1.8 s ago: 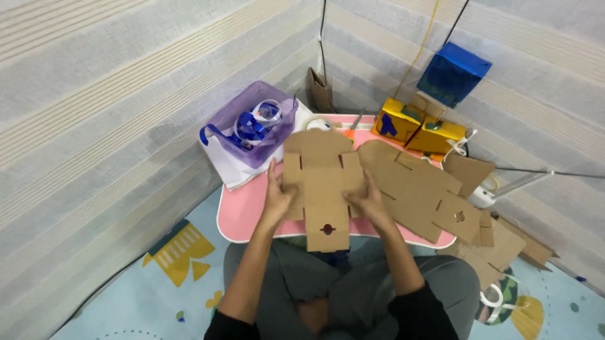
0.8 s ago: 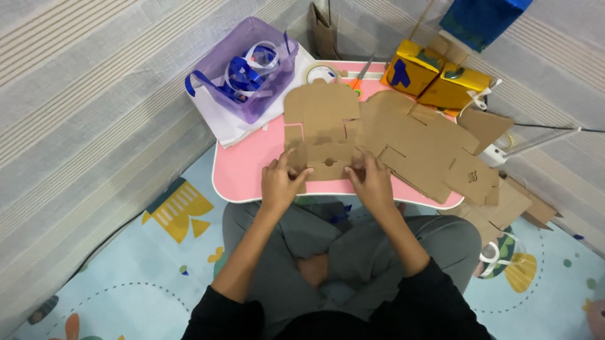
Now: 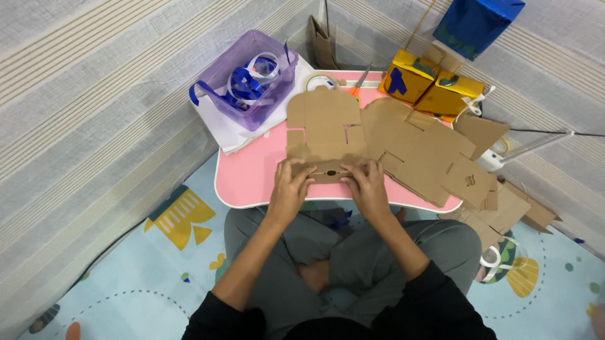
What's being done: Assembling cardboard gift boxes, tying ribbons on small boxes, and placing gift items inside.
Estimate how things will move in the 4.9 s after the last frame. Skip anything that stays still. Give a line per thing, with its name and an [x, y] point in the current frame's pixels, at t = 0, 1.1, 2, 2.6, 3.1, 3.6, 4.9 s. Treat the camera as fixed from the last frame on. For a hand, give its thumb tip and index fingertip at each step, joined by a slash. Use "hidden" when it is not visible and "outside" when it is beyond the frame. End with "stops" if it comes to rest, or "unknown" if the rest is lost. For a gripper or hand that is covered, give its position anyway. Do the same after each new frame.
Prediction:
left hand: [314, 179]/[315, 168] [322, 184]/[320, 170] [322, 183]/[325, 176] [327, 184]/[325, 174] [323, 181]/[326, 172] [318, 173]/[308, 178] [319, 175]/[306, 163]
right hand: [341, 179]/[343, 165] [336, 182]/[341, 171] [336, 184]/[343, 178] [333, 183]/[339, 170] [344, 179]/[345, 166] [348, 173]/[357, 154] [345, 175]/[345, 179]

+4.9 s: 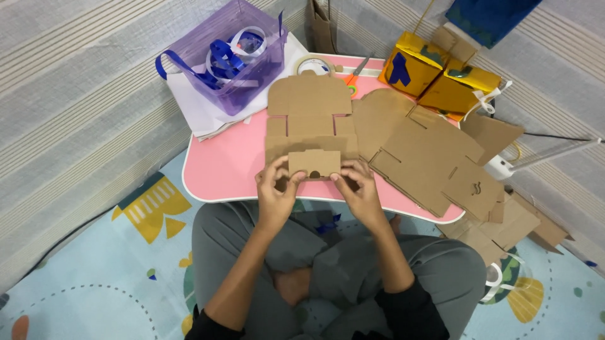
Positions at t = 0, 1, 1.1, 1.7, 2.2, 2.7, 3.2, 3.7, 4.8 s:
left hand: [302, 174]/[288, 159] [306, 170]/[281, 151] [306, 172]/[282, 150] [316, 189]/[309, 167] [310, 183]/[311, 176] [309, 183]/[308, 177] [309, 180]/[300, 174] [302, 177]/[304, 170] [305, 194]/[305, 180]
right hand: [332, 175]/[332, 180] [333, 169]/[338, 163] [330, 172]/[333, 166] [331, 173]/[327, 166] [325, 186]/[325, 175] [323, 183]/[325, 179] [323, 183]/[335, 182] [322, 179]/[321, 173] [319, 192]/[317, 185]

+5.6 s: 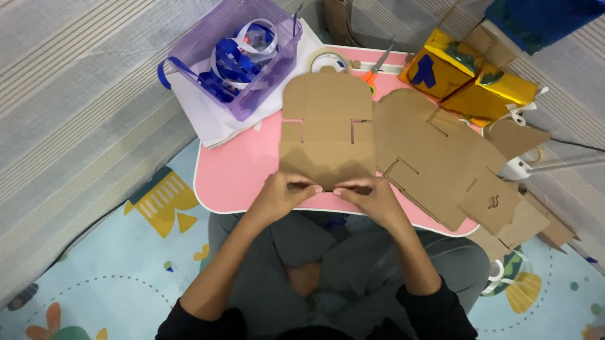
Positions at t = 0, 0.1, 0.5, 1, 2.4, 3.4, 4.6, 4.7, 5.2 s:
brown cardboard box blank: [327, 141] [328, 141] [329, 141] [337, 135] [341, 142] [335, 154] [345, 157] stops
left hand: [316, 191]/[315, 187] [314, 192]/[313, 187] [320, 189]/[317, 187] [324, 197]/[322, 168] [317, 181]/[320, 179] [310, 199]/[318, 184] [331, 185]/[320, 159] [339, 188]/[326, 160] [343, 183]/[332, 163]
right hand: [339, 194]/[339, 188] [340, 195]/[341, 188] [340, 194]/[342, 187] [346, 194]/[349, 176] [350, 188]/[347, 183] [330, 240]/[332, 226] stops

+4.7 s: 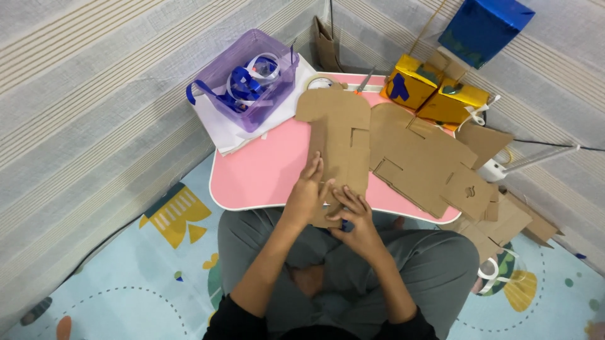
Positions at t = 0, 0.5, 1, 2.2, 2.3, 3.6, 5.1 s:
brown cardboard box blank: [337, 154] [339, 154] [333, 152] [325, 156] [323, 156] [326, 156] [317, 171]
left hand: [333, 181]/[321, 159] [337, 180]/[327, 164] [329, 180]/[325, 161] [316, 176]/[305, 146] [308, 176]/[297, 142] [301, 128]/[283, 101] [284, 189]/[310, 173]
right hand: [329, 229]/[328, 218] [327, 232]/[329, 218] [359, 173]/[368, 165] [333, 177]/[346, 145] [345, 176]/[354, 147] [359, 122]/[362, 113] [315, 191]/[324, 184]

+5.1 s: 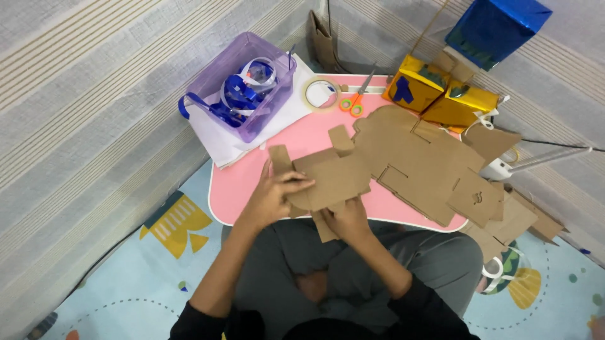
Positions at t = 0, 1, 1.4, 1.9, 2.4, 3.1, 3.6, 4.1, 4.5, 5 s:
brown cardboard box blank: [320, 179] [325, 175] [325, 165] [323, 162] [327, 162] [354, 166] [328, 191] [324, 198] [326, 197] [323, 234]
left hand: [286, 200]/[313, 183] [300, 184]/[329, 166] [313, 176]/[331, 168] [303, 168]/[318, 159] [287, 135]/[292, 124] [323, 162]/[313, 118] [308, 158]/[305, 166] [309, 157]/[303, 166] [307, 166]/[296, 179] [325, 189]/[303, 207]
right hand: [318, 199]/[328, 191] [323, 200]/[329, 185] [321, 200]/[327, 188] [321, 201]/[325, 177] [346, 173]/[360, 151] [366, 129]/[372, 105] [347, 153]/[353, 134] [335, 183]/[348, 176] [339, 172]/[350, 167] [339, 211]/[328, 169]

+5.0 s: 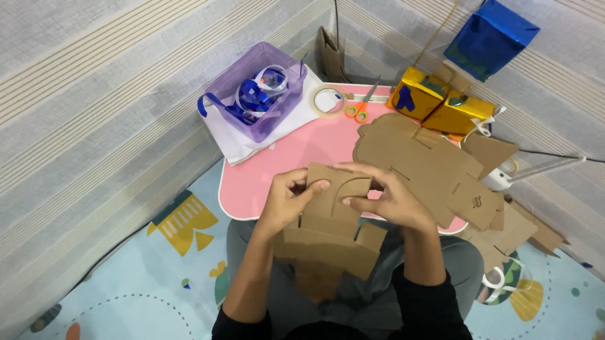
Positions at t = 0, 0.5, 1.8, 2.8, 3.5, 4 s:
brown cardboard box blank: [330, 225] [335, 209] [331, 181] [338, 178] [341, 176] [341, 171]
left hand: [333, 183]/[313, 199] [325, 171]/[313, 193] [295, 200]/[283, 185] [308, 179]/[299, 161] [309, 176]/[303, 159] [306, 173]/[298, 156]
right hand: [345, 206]/[337, 166] [337, 209]/[361, 138] [351, 201]/[346, 188] [367, 187]/[370, 169] [368, 185]/[372, 169] [369, 178]/[373, 165]

